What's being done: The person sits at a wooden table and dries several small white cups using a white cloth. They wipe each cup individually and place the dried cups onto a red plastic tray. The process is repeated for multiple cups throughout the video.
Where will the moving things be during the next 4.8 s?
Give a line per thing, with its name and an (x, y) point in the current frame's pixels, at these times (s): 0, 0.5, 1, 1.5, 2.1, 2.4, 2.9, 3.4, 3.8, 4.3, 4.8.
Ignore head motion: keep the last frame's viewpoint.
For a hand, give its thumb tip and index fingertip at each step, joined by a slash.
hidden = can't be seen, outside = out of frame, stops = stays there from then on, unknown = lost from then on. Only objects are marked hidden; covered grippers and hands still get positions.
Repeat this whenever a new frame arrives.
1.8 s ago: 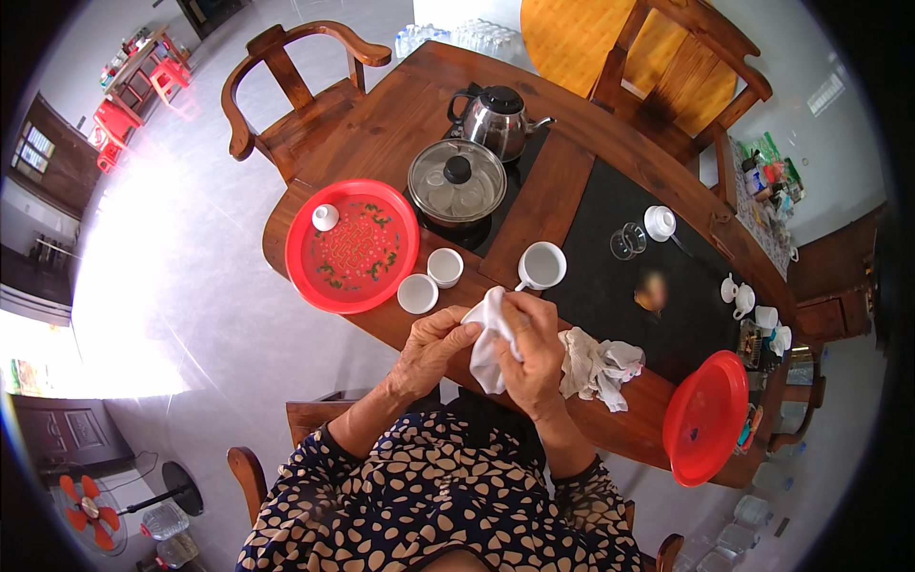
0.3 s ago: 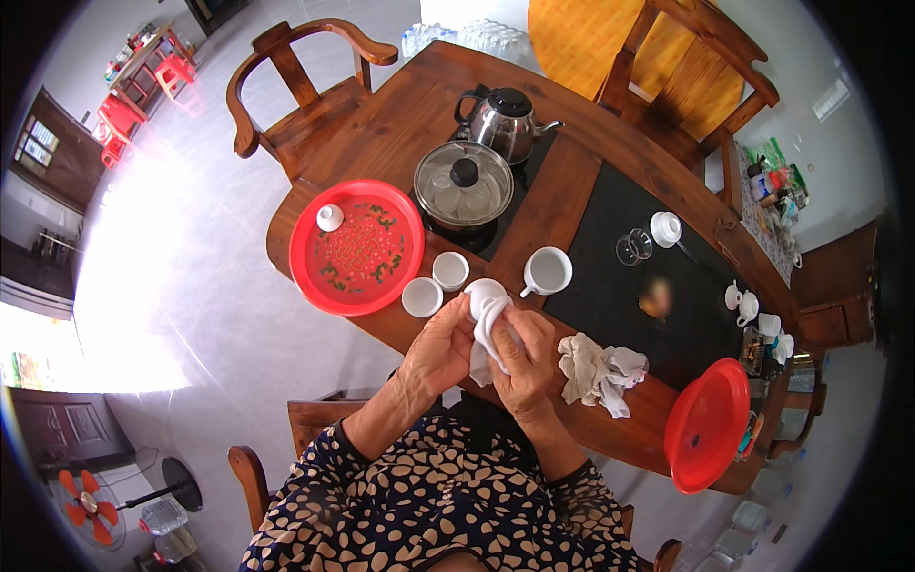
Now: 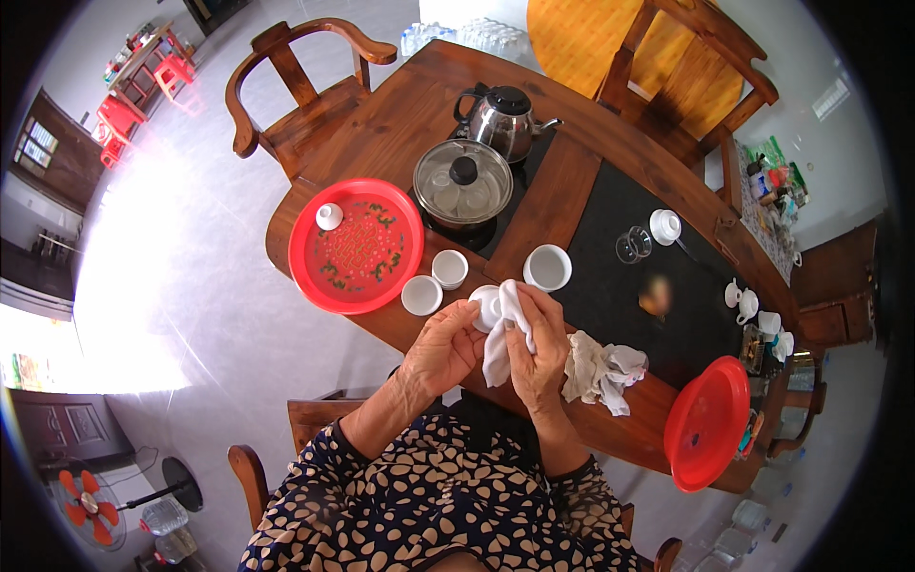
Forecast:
white cloth: (505, 332) (505, 346) (484, 327) (494, 342) (485, 344) (503, 348) (513, 343) (493, 346) stops
small white cup: (486, 307) (487, 313) (486, 304) (488, 301) (486, 321) (481, 328) (485, 342) (485, 308) (483, 314) (480, 322) (475, 314)
left hand: (462, 301)/(484, 298) (472, 310)/(476, 316) (462, 305)/(483, 302) (466, 308)/(469, 310) (470, 336)/(477, 334) (464, 332)/(472, 332) (476, 342)/(487, 339) (456, 313)/(485, 301) (469, 330)/(485, 326) (472, 323)/(482, 327) (480, 339)/(488, 337)
right hand: (509, 324)/(516, 292) (501, 336)/(510, 321) (482, 339)/(484, 330) (499, 339)/(508, 318) (486, 350)/(487, 321) (511, 328)/(508, 306) (510, 321)/(505, 302) (493, 348)/(499, 321) (489, 341)/(484, 317) (498, 345)/(505, 321) (492, 343)/(490, 318)

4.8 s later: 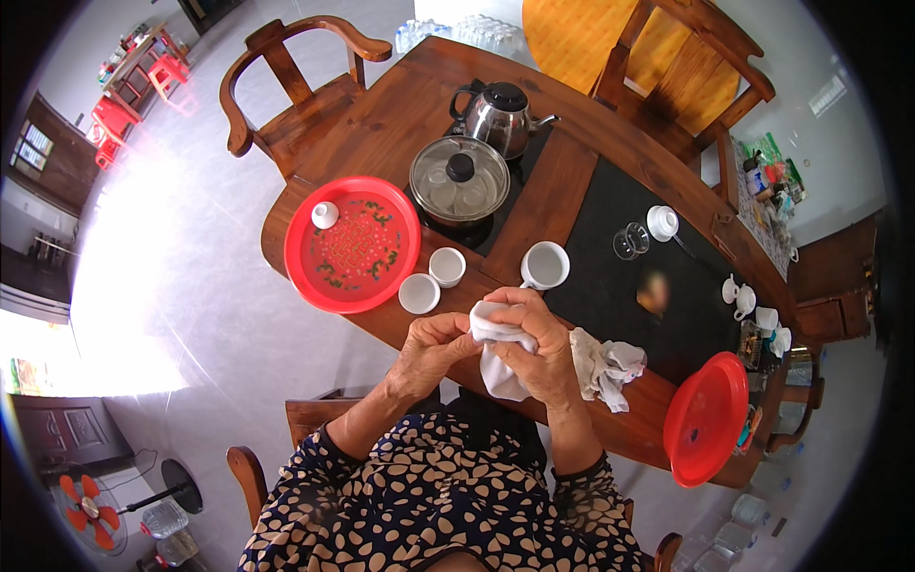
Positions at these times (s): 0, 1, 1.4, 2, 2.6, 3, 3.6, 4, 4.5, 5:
white cloth: (499, 343) (480, 339) (476, 317) (501, 319) (485, 358) (481, 356) (466, 367) (499, 333) (478, 344) (491, 332)
small white cup: (474, 312) (464, 298) (468, 297) (476, 296) (480, 309) (480, 325) (476, 332) (473, 336) (443, 298) (418, 302)
left hand: (479, 337)/(487, 335) (452, 302)/(463, 301) (436, 298)/(469, 296) (458, 304)/(473, 302) (455, 301)/(474, 289) (471, 323)/(490, 309) (456, 318)/(474, 304) (478, 338)/(484, 312) (442, 305)/(444, 278) (437, 321)/(417, 290)
right hand: (491, 341)/(489, 315) (485, 331)/(488, 300) (471, 331)/(466, 311) (490, 323)/(496, 305) (479, 331)/(485, 319) (469, 347)/(477, 328) (479, 355)/(463, 328) (498, 318)/(500, 301) (479, 342)/(483, 311) (442, 322)/(422, 279)

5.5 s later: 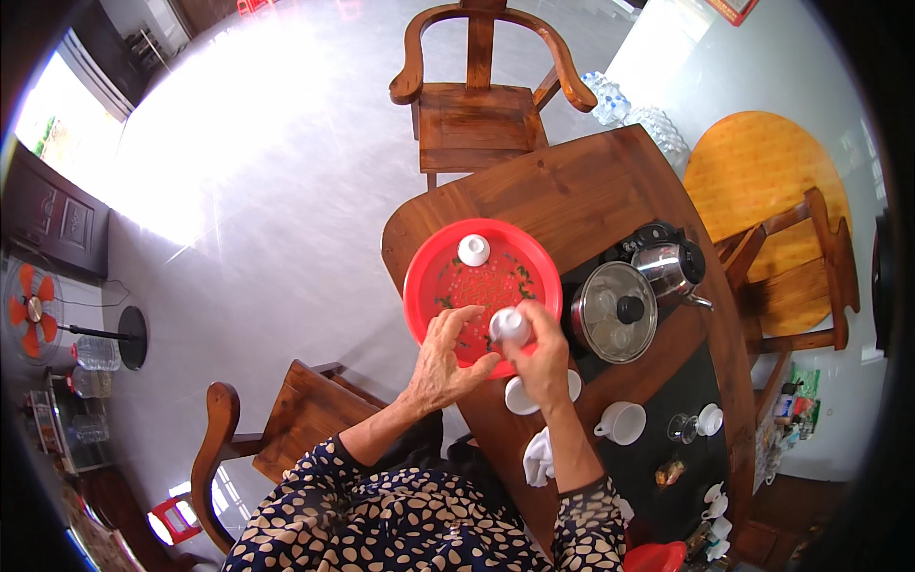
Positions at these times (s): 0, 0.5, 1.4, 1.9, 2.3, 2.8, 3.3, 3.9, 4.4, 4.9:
white cloth: (539, 456) (539, 456) (539, 456) (539, 456) (539, 456) (539, 456) (539, 456) (562, 452) (572, 467) (548, 436)
small white cup: (509, 327) (510, 259) stops
small white cup: (520, 396) (520, 396) (520, 396) (520, 396) (524, 392) (520, 392) (624, 426) (672, 433) (632, 442) (575, 439)
left hand: (493, 357)/(484, 315) (480, 348)/(480, 329) (499, 384)/(499, 369) (505, 380)/(491, 382) (506, 378)/(494, 380) (504, 377)/(495, 375) (521, 397)/(525, 388) (561, 455)/(573, 450) (587, 466)/(618, 408) (561, 413)/(581, 403)
right hand: (507, 345)/(522, 308) (506, 274)/(522, 246) (589, 378)/(594, 369) (533, 421)/(541, 413) (521, 400)/(526, 405) (523, 394)/(527, 411) (622, 429)/(613, 446) (663, 443)/(658, 458) (628, 443)/(618, 457) (529, 446)/(555, 428)

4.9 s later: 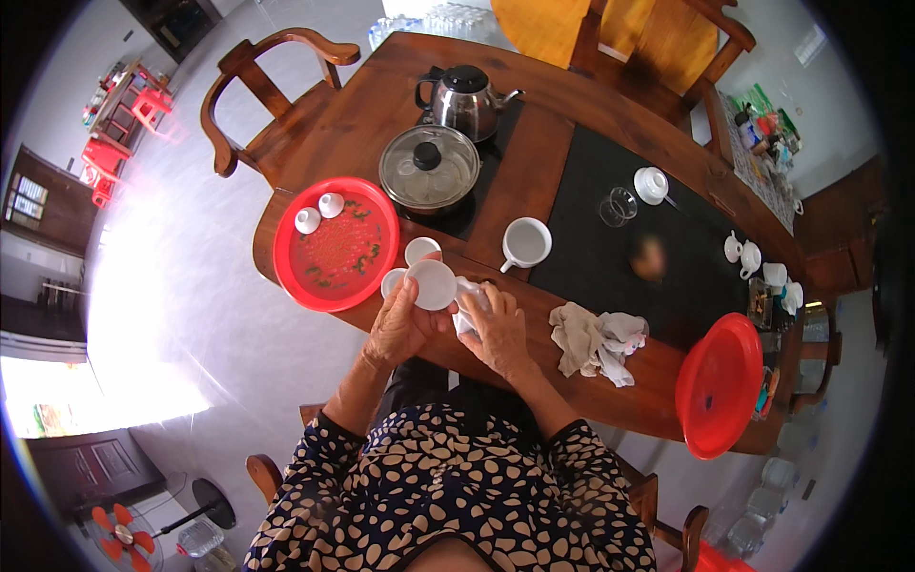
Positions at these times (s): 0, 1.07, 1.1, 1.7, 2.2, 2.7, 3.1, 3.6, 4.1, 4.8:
white cloth: (469, 307) (447, 313) (448, 313) (464, 326) (464, 329) (459, 318) (453, 351) (458, 321) (453, 341) (444, 344)
small white cup: (430, 285) (439, 304) (439, 304) (447, 318) (447, 320) (445, 324) (438, 312) (442, 343) (445, 311) (438, 310)
left hand: (405, 274)/(440, 256) (418, 289)/(459, 284) (417, 289)/(458, 283) (424, 293)/(467, 291) (420, 298)/(463, 294) (418, 294)/(463, 297) (412, 293)/(451, 293) (433, 299)/(466, 328) (415, 292)/(456, 294) (413, 290)/(453, 293)
right hand: (469, 329)/(469, 297) (450, 317)/(441, 294) (452, 312)/(444, 289) (475, 332)/(460, 311) (465, 345)/(450, 313) (469, 337)/(453, 313) (453, 364)/(432, 336) (461, 334)/(443, 318) (453, 348)/(440, 324) (446, 359)/(433, 327)

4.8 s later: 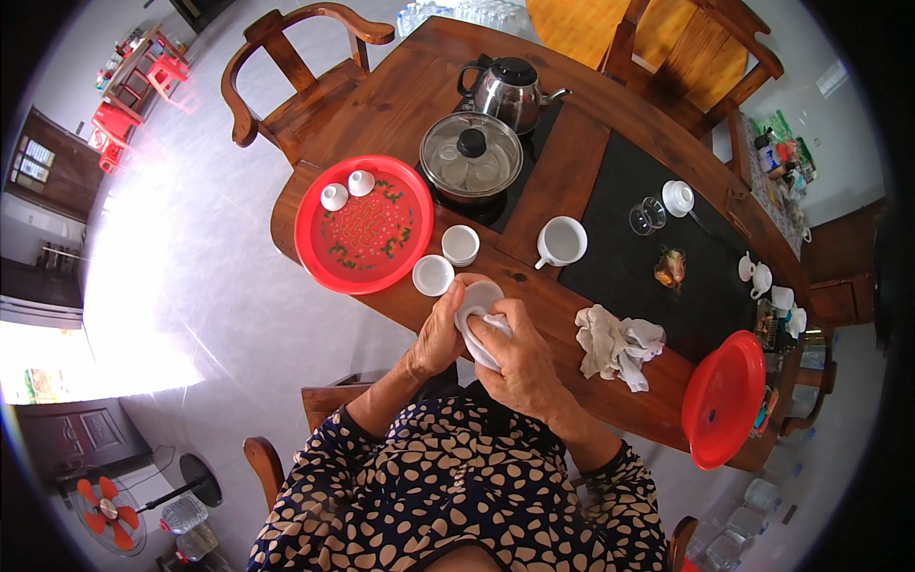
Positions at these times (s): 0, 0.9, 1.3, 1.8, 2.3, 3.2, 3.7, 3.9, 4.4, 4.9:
white cloth: (482, 337) (486, 316) (484, 320) (528, 353) (495, 319) (508, 310) (487, 311) (503, 314) (506, 311) (495, 299)
small white cup: (480, 302) (477, 306) (478, 306) (495, 344) (487, 310) (485, 300) (479, 308) (477, 311) (482, 296) (479, 290)
left hand: (453, 279)/(490, 285) (447, 288)/(482, 283) (450, 288)/(485, 284) (481, 337)/(491, 332) (483, 311)/(492, 313) (473, 319)/(481, 316) (481, 324)/(491, 305) (471, 325)/(482, 312) (467, 306)/(474, 300) (468, 303)/(482, 287)
right hand: (480, 353)/(472, 318) (488, 337)/(478, 303) (484, 349)/(476, 306) (510, 367)/(504, 345) (475, 332)/(485, 307) (511, 291)/(505, 273) (480, 325)/(470, 307) (498, 305)/(495, 278) (505, 316)/(501, 290) (491, 308)/(492, 283)

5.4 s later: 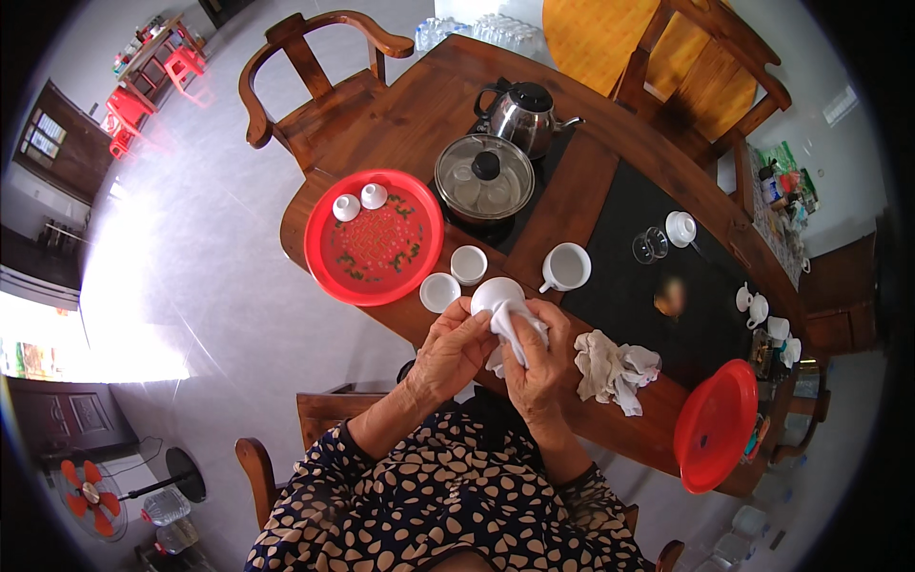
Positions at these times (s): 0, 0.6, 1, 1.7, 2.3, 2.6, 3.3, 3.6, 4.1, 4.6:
white cloth: (513, 329) (504, 334) (498, 315) (507, 310) (505, 327) (523, 329) (508, 330) (500, 315) (520, 332) (484, 348)
small white cup: (495, 299) (493, 296) (483, 293) (486, 293) (489, 317) (499, 320) (493, 320) (483, 308) (496, 312) (482, 308)
left hand: (479, 312)/(484, 306) (471, 299)/(484, 302) (466, 297)/(482, 301) (468, 307)/(482, 304) (485, 328)/(489, 341) (487, 333)/(491, 341) (489, 337)/(493, 344) (474, 323)/(480, 329) (470, 311)/(488, 302) (454, 294)/(490, 287)
right hand: (501, 337)/(508, 317) (500, 334)/(504, 312) (489, 317)/(495, 288) (493, 323)/(498, 291) (502, 303)/(498, 287) (527, 293)/(515, 287) (513, 303)/(507, 292) (497, 311)/(506, 280) (519, 314)/(518, 294) (480, 354)/(473, 324)

